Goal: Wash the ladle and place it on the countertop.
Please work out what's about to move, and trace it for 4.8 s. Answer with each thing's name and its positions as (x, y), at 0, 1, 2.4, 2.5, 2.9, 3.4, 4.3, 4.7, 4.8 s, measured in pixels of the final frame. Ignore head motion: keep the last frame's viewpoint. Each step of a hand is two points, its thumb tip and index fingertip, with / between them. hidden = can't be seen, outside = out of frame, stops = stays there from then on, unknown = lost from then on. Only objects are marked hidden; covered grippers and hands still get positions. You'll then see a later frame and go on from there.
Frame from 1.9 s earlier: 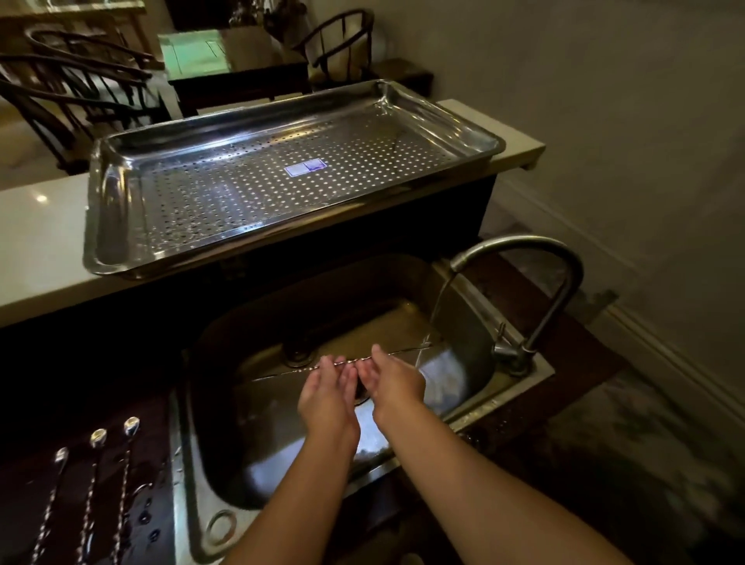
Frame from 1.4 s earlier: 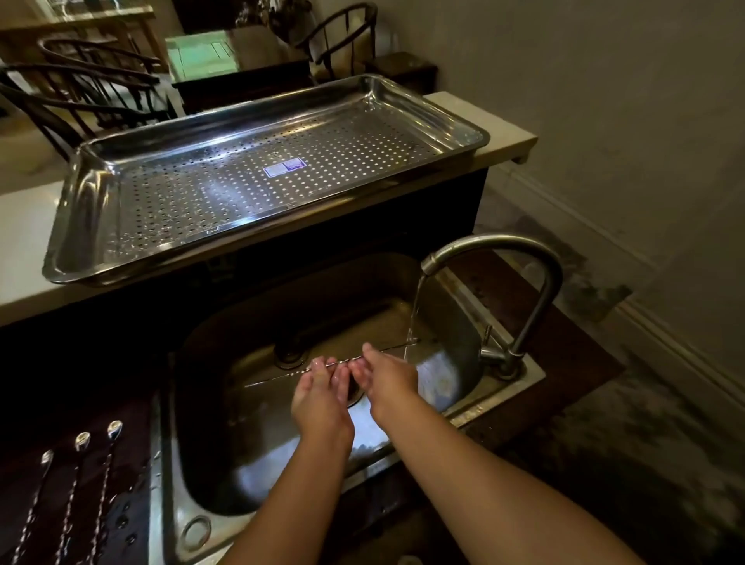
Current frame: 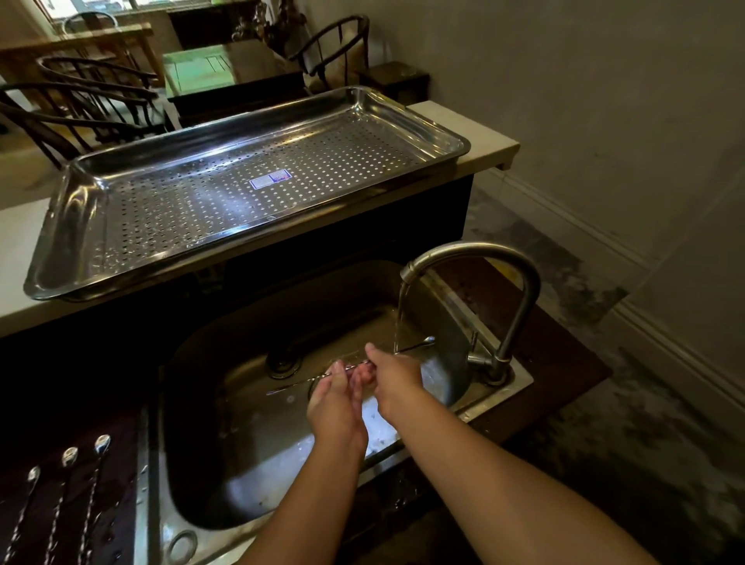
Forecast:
twisted metal bar spoon with fork end: (352, 367) (454, 329) (163, 455) (123, 482) outside outside outside stops
left hand: (341, 366)/(347, 366) (418, 334)/(423, 336) (123, 497)/(137, 491) (88, 522)/(102, 517) outside outside outside (108, 441)/(101, 420) (149, 425)/(141, 404)
right hand: (364, 348)/(364, 362) (462, 316)/(454, 317) (154, 453)/(144, 466) (115, 476)/(102, 489) outside outside (15, 512)/(44, 500) (172, 419)/(194, 400) (214, 408)/(232, 389)

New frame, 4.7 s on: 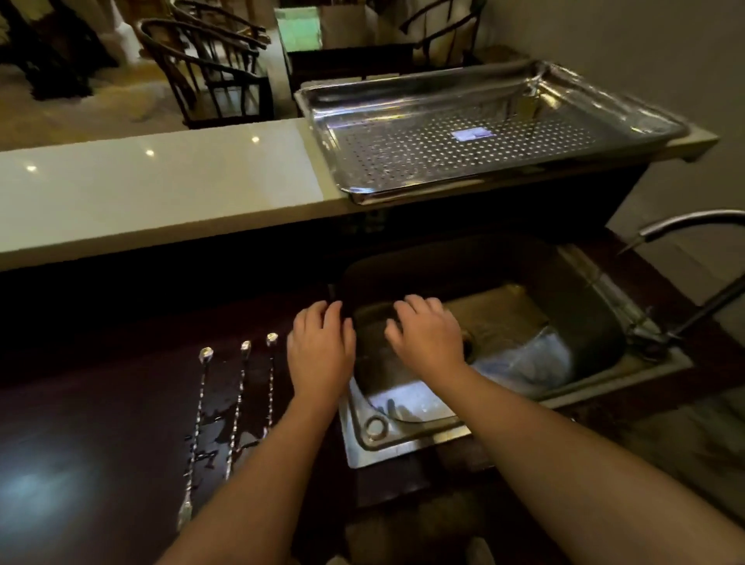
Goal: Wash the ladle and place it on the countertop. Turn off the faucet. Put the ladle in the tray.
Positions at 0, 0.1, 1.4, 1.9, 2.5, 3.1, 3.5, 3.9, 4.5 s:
twisted metal bar spoon with fork end: (196, 437) (196, 437) (196, 437) (196, 437) (196, 437) (197, 430) (241, 422) (246, 417) (249, 412)
twisted metal bar spoon with fork end: (236, 419) (236, 419) (236, 419) (236, 419) (236, 419) (236, 419) (250, 419) (250, 416) (253, 411)
twisted metal bar spoon with fork end: (270, 408) (270, 408) (270, 408) (270, 408) (270, 408) (270, 408) (257, 420) (251, 416) (253, 411)
twisted metal bar spoon with fork end: (298, 401) (298, 401) (298, 401) (298, 401) (298, 401) (289, 412) (259, 420) (248, 417) (251, 411)
left hand: (346, 325)/(335, 309) (378, 320)/(366, 303) (533, 351)/(520, 340) (510, 341)/(498, 330) (269, 383)/(252, 373) (223, 419)/(203, 426) (249, 414)/(241, 416) (237, 408)/(246, 415) (250, 407)/(259, 403)
right hand: (393, 320)/(399, 311) (427, 319)/(433, 309) (626, 324)/(633, 310) (585, 333)/(597, 308) (359, 363)/(362, 348) (278, 397)/(285, 406) (265, 402)/(257, 418) (248, 405)/(248, 404) (247, 400)/(249, 405)

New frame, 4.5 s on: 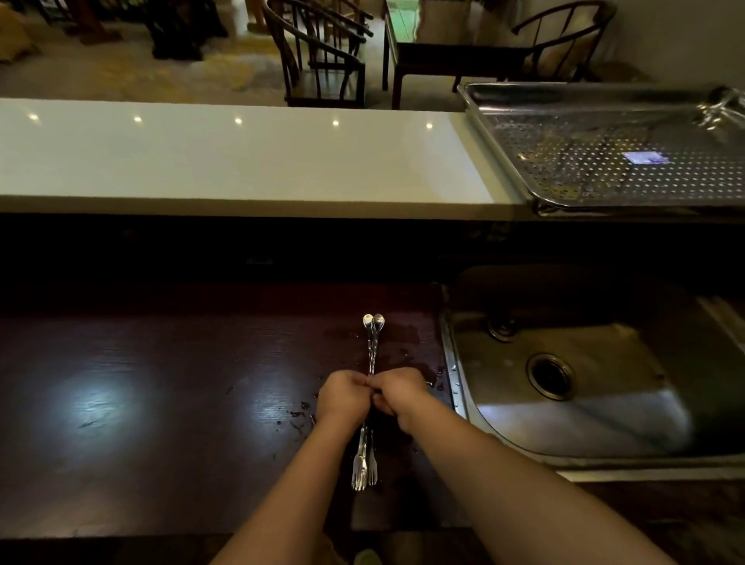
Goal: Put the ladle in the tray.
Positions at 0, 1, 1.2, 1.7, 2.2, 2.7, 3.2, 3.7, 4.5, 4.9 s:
twisted metal bar spoon with fork end: (369, 396) (581, 274) (684, 220) outside (671, 156) (611, 129) (568, 164) hidden hidden (666, 131)
twisted metal bar spoon with fork end: (369, 396) (558, 274) (649, 221) (737, 162) (655, 160) (579, 168) (579, 170) (600, 160) (649, 145) (653, 146)
twisted metal bar spoon with fork end: (369, 396) (553, 274) (642, 221) (724, 163) (645, 162) (567, 171) (565, 175) (584, 165) (591, 164) (595, 163)
twisted metal bar spoon with fork end: (369, 396) (551, 274) (639, 221) (719, 164) (640, 163) (560, 173) (556, 178) (573, 169) stops
left hand: (371, 392)/(382, 391) (543, 284)/(571, 251) (626, 241)/(613, 204) (719, 170)/outside (638, 157)/(648, 138) (573, 162)/(535, 156) (565, 166)/(542, 157) (575, 157)/(584, 155) (579, 153)/(587, 143) (579, 156)/(590, 147)
right hand: (365, 383)/(368, 389) (553, 272)/(534, 271) (644, 225)/(626, 236) (715, 156)/(697, 184) (638, 138)/(637, 153) (591, 119)/(590, 136) (545, 158)/(560, 164) (577, 151)/(578, 164) (611, 173)/(611, 188) (631, 151)/(648, 161)

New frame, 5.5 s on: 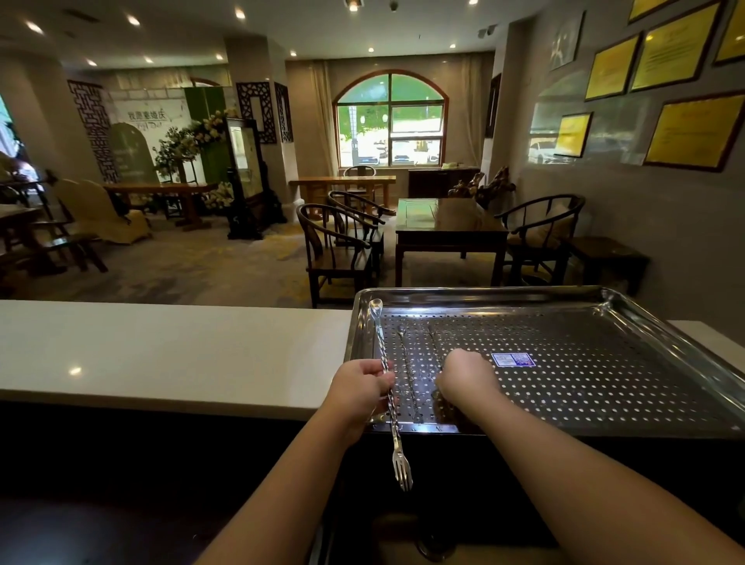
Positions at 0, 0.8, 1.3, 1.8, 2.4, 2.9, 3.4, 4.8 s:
twisted metal bar spoon with fork end: (388, 390) (397, 389) (443, 365) (493, 364) (481, 374) stops
twisted metal bar spoon with fork end: (388, 390) (396, 387) (392, 388) (395, 390) (395, 390) (397, 394) (464, 349) (538, 377)
left hand: (391, 377)/(398, 371) (401, 378)/(403, 369) (394, 378)/(397, 369) (398, 380)/(401, 373) (399, 381)/(403, 375) (399, 377)/(400, 369) (400, 368)/(406, 375) (415, 380)/(423, 386)
right hand: (450, 381)/(452, 388) (395, 405)/(399, 411) (440, 374)/(438, 386) (499, 368)/(498, 376) (495, 376)/(494, 384) (392, 401)/(399, 416) (470, 370)/(470, 391) (547, 385)/(552, 394)

